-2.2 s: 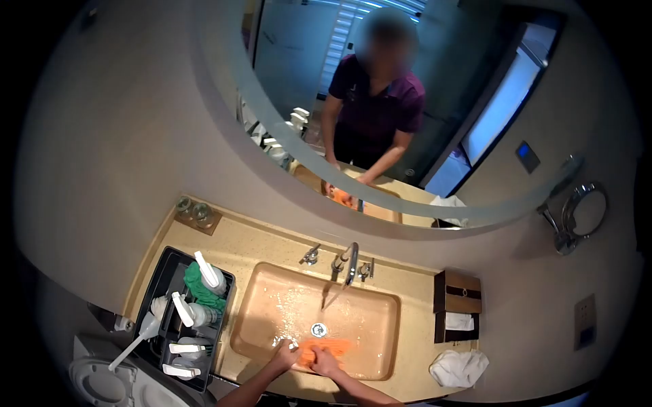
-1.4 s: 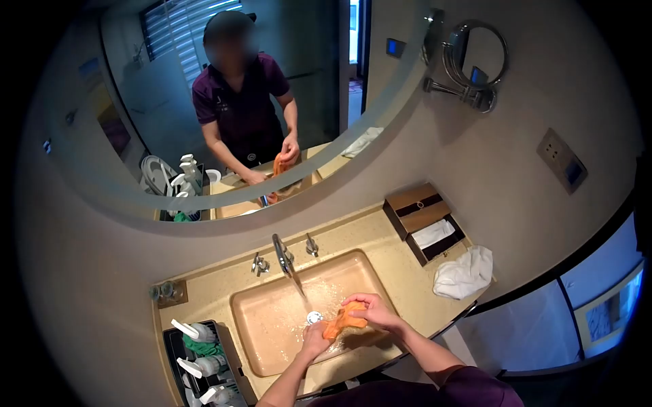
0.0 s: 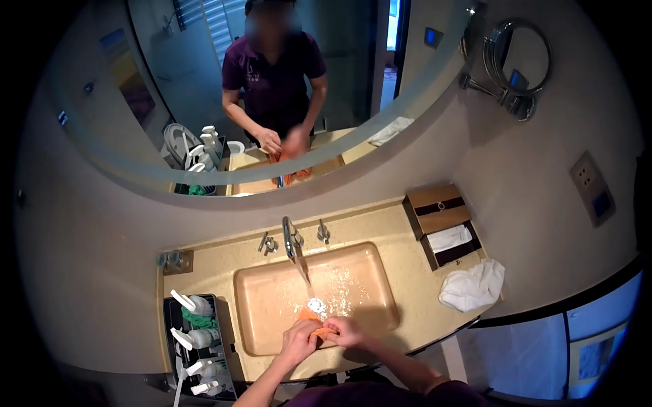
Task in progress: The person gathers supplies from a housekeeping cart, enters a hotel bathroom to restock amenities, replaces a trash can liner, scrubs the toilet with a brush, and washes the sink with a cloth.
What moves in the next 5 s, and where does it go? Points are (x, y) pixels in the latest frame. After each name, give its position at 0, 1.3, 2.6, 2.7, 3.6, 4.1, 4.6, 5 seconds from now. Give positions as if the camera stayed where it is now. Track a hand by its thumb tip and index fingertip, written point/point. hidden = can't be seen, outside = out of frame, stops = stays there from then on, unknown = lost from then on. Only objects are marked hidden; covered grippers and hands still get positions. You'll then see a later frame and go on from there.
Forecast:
orange cleaning cloth: (318, 328) (303, 291) (315, 307) (316, 311) (312, 289) (290, 305) (287, 313) (302, 292)
left hand: (317, 334)/(324, 327) (273, 312)/(271, 304) (289, 314)/(288, 311) (299, 313)/(293, 311) (296, 294)/(297, 281) (277, 319)/(264, 316) (289, 297)/(293, 302) (272, 288)/(267, 284)
right hand: (325, 336)/(326, 329) (342, 280)/(352, 275) (361, 324)/(362, 326) (359, 327)/(356, 327) (332, 290)/(328, 287) (308, 288)/(312, 280) (277, 317)/(281, 314) (337, 292)/(339, 276)

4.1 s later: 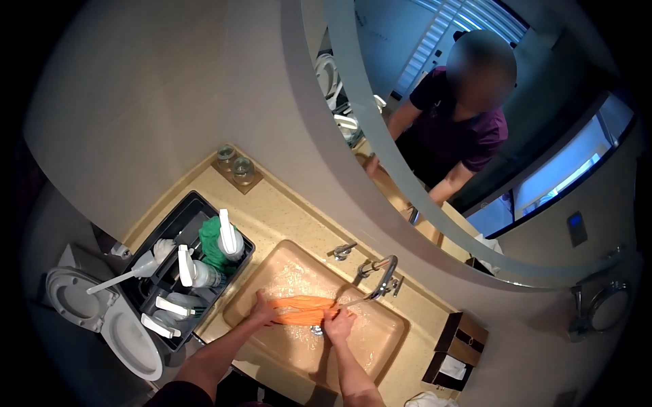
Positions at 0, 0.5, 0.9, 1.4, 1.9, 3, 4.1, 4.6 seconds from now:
orange cleaning cloth: (302, 310) (305, 324) (331, 316) (340, 359) (336, 316) (311, 343) (355, 334) (340, 299)
left hand: (279, 310)/(267, 295) (316, 311)/(314, 317) (306, 286)/(305, 278) (358, 346)/(362, 343) (312, 306)/(309, 295) (321, 308)/(324, 317) (312, 334)/(314, 331) (309, 293)/(313, 290)
right hand: (332, 312)/(340, 308) (296, 322)/(302, 322) (360, 344)/(375, 334) (352, 377)/(356, 372) (329, 357)/(320, 355) (334, 339)/(315, 333) (363, 329)/(355, 324) (351, 291)/(347, 288)

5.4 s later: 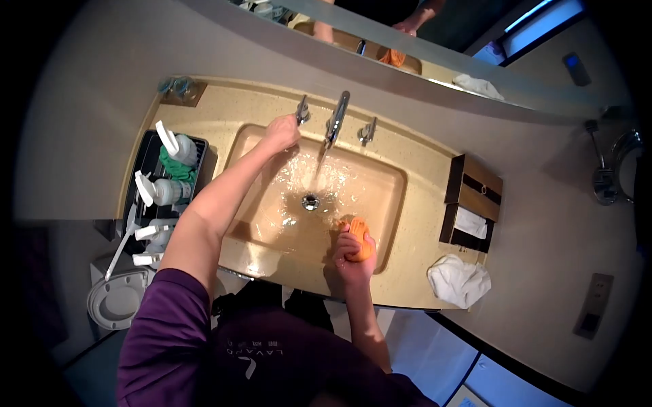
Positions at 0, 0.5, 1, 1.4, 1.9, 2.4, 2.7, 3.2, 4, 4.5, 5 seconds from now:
orange cleaning cloth: (357, 239) (344, 224) (339, 212) (330, 237) (346, 233) (338, 225) (332, 219) (326, 216) (341, 238) (332, 217) (307, 219)
left hand: (290, 128)/(289, 125) (325, 202)/(340, 213) (356, 194)/(357, 188) (350, 211)/(355, 194) (343, 187)/(384, 207) (371, 193)/(379, 192) (362, 198)/(373, 203) (319, 193)/(321, 193) (326, 253)/(337, 243) (313, 203)/(323, 201) (330, 220)/(349, 222)
right hand: (368, 235)/(350, 227) (352, 224)/(333, 216) (333, 217)/(324, 223) (323, 229)/(319, 238) (372, 238)/(345, 230) (346, 237)/(340, 238) (321, 230)/(321, 230) (316, 231)/(330, 221) (342, 217)/(327, 221) (347, 207)/(344, 191) (265, 297)/(271, 296)

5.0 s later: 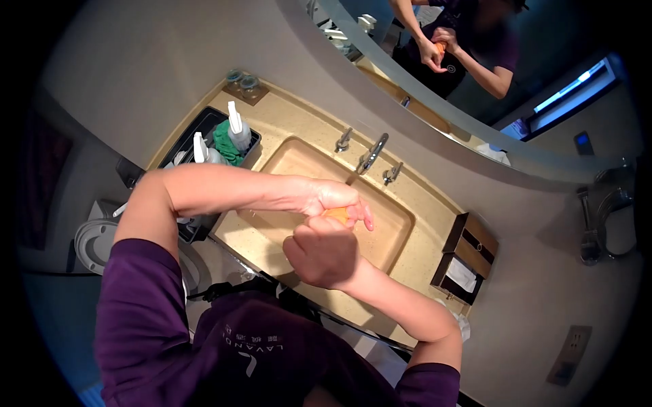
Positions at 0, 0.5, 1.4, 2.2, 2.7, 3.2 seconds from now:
orange cleaning cloth: (335, 217) (327, 223) hidden (368, 278) (400, 307) (400, 307)
left hand: (356, 220)/(369, 226) (345, 217)/(346, 225) (337, 257)/(332, 252) (353, 256)/(350, 259) (323, 245)/(320, 236) (301, 248)/(305, 241)
right hand: (296, 253)/(303, 252) (292, 234)/(298, 234) (270, 247)/(270, 243) (374, 300)/(382, 291) (387, 308)/(395, 294) (337, 265)/(342, 258)

